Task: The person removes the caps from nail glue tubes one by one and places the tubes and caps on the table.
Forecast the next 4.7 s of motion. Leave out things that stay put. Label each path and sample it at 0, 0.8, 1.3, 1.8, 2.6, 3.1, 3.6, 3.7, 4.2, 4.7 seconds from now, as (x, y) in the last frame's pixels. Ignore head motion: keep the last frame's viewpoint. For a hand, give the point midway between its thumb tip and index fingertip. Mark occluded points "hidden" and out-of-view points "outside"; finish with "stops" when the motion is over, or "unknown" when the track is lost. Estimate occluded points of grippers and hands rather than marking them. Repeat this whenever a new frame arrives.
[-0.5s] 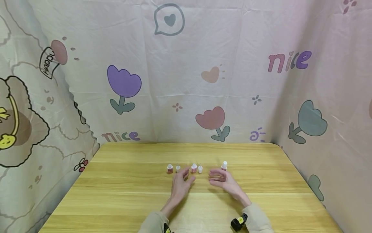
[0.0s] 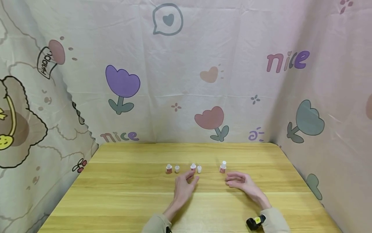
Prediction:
nail glue bottle with white cap: (223, 167) (223, 167) (224, 166) (224, 167) (218, 174) (201, 178) (195, 178) stops
left hand: (194, 176) (215, 171) (220, 168) (223, 170) (217, 179) (200, 184) (194, 184) stops
right hand: (226, 181) (235, 179) (239, 178) (239, 178) (237, 178) (226, 178) (212, 179) (211, 179) (205, 178) (203, 178)

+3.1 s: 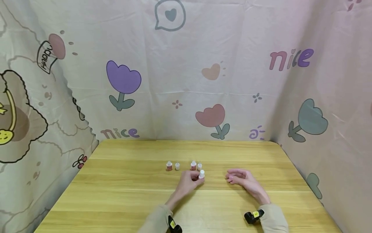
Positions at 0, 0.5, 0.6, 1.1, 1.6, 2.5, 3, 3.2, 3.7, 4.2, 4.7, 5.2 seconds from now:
left hand: (200, 182) (194, 182) stops
right hand: (226, 176) (213, 177) (211, 177) (205, 176) (203, 176) (194, 174) (191, 175) stops

